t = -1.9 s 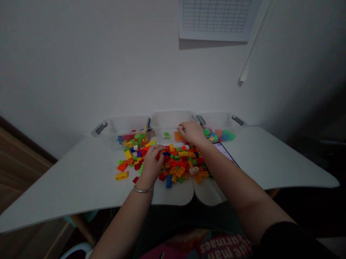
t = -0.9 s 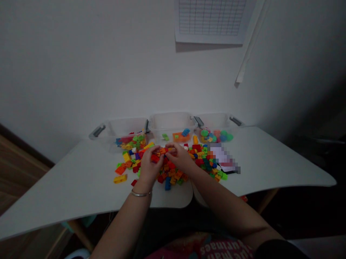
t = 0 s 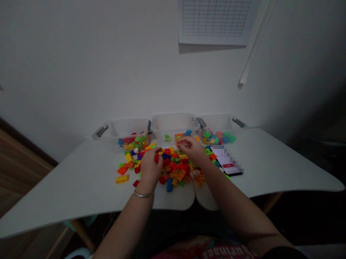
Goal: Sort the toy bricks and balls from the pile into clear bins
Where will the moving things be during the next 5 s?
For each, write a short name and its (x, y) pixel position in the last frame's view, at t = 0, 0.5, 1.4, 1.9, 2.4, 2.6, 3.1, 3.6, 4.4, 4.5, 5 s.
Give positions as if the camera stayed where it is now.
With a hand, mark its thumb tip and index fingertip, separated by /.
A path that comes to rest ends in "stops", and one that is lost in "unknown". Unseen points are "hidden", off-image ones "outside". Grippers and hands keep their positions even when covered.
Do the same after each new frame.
small orange brick: (183, 142) (196, 123) hidden hidden hidden hidden hidden hidden hidden hidden hidden
small blue toy piece: hidden hidden hidden hidden hidden hidden hidden hidden hidden (157, 146) (171, 155)
left hand: (160, 155)/(162, 149) (161, 156)/(164, 154) (164, 155)/(169, 152) (158, 156)/(161, 152) (159, 156)/(161, 155) (157, 154)/(159, 152) (156, 148)/(159, 148) (156, 149)/(160, 149) (157, 149)/(159, 148) (157, 148)/(159, 146) (174, 159)/(175, 152)
right hand: (179, 145)/(177, 144) (195, 124)/(191, 122) (186, 130)/(184, 127) (173, 154)/(164, 151) (174, 154)/(170, 153) (174, 155)/(170, 153) (179, 157)/(176, 152) (182, 156)/(179, 153) (182, 156)/(178, 153) (182, 156)/(178, 153) (182, 156)/(179, 150)

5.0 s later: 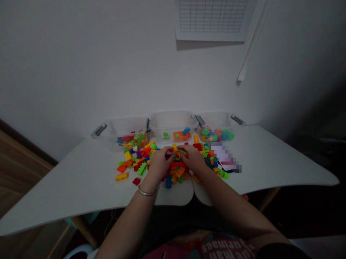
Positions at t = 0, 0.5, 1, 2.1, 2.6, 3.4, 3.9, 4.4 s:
small blue toy piece: (170, 153) (174, 153) (186, 141) hidden hidden hidden hidden hidden
dark blue brick: (167, 155) (167, 155) (167, 155) (167, 155) (167, 155) (175, 155) (172, 148) (173, 149)
left hand: (172, 156)/(173, 150) (172, 155)/(172, 152) (171, 155)/(172, 151) (168, 155)/(169, 148) (160, 148)/(158, 142) (157, 149)/(158, 144) (169, 153)/(166, 146) (171, 156)/(170, 147)
right hand: (181, 153)/(177, 148) (178, 157)/(173, 152) (187, 142)/(185, 140) (203, 127)/(200, 126) (171, 157)/(166, 155) (176, 157)/(176, 154) (175, 153)/(175, 153) (177, 152)/(177, 149)

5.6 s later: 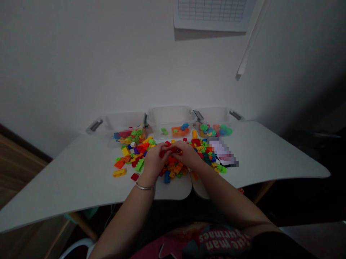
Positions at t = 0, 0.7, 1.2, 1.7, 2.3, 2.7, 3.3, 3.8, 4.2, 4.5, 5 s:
long red brick: (169, 149) (164, 151) (163, 144) (175, 147) (193, 113) (189, 117) (180, 129) stops
small yellow brick: hidden hidden hidden hidden hidden hidden hidden (160, 146) (164, 149) (166, 148) (183, 121)
left hand: (168, 151)/(166, 145) (165, 154)/(163, 150) (164, 146)/(162, 141) (170, 152)/(169, 146) (158, 153)/(158, 147) (158, 152)/(159, 149) (160, 152)/(162, 147) (160, 149)/(159, 143) (163, 152)/(165, 144) (165, 152)/(165, 145) (163, 152)/(166, 149)
right hand: (172, 153)/(168, 149) (178, 150)/(177, 145) (178, 148)/(176, 143) (179, 145)/(178, 140) (197, 116)/(196, 111) (190, 119)/(187, 115) (184, 121)/(182, 121) (177, 136)/(176, 131) (166, 151)/(166, 145) (166, 151)/(167, 147) (184, 123)/(182, 120)

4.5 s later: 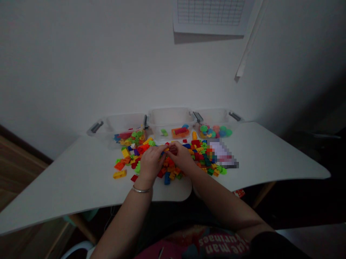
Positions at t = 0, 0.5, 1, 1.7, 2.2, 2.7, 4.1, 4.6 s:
dark blue brick: (187, 146) (187, 146) (187, 146) (187, 146) (186, 146) (186, 147) (184, 120) (173, 133)
small yellow brick: (167, 150) (183, 122) (185, 121) (183, 129) stops
left hand: (165, 153)/(166, 146) (164, 153)/(166, 150) (165, 155)/(168, 154) stops
right hand: (166, 152)/(167, 148) (184, 124)/(182, 121) (187, 121)/(184, 119) (187, 121)/(184, 118) (187, 146)/(187, 141) (187, 146)/(187, 144) (186, 123)/(185, 118) (179, 125)/(180, 120)

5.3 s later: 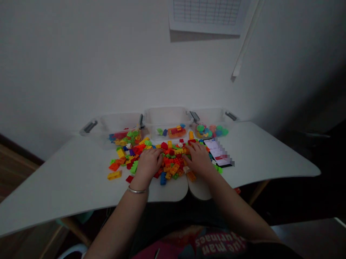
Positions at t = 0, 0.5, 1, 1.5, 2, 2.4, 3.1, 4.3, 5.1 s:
small red brick: (164, 146) (164, 146) (165, 146) (164, 137) (158, 118) (160, 125) (162, 137) stops
yellow brick: (170, 144) (170, 144) (170, 144) (170, 144) (170, 144) (170, 144) (170, 144) (169, 143) (162, 133)
left hand: (161, 154)/(163, 152) (162, 150)/(164, 146) (164, 146)/(166, 146) (162, 140)/(162, 139) (159, 124)/(158, 119) (162, 128)/(160, 123) (167, 149)/(169, 145) (170, 150)/(170, 147) (160, 144)/(163, 137)

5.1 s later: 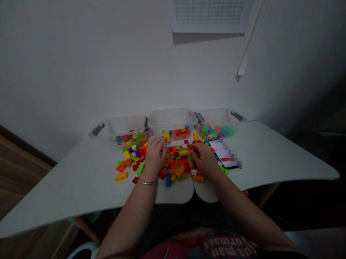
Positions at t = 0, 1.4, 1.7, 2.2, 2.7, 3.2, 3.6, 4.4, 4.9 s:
yellow brick: (167, 135) (182, 119) (180, 123) (166, 137) stops
left hand: (165, 146)/(168, 139) (167, 150)/(172, 147) (167, 151)/(170, 150) stops
right hand: (193, 152)/(191, 146) (182, 123)/(182, 118) (182, 122)/(178, 121) (179, 125)/(178, 122) (179, 145)/(177, 142) (182, 154)/(181, 151) stops

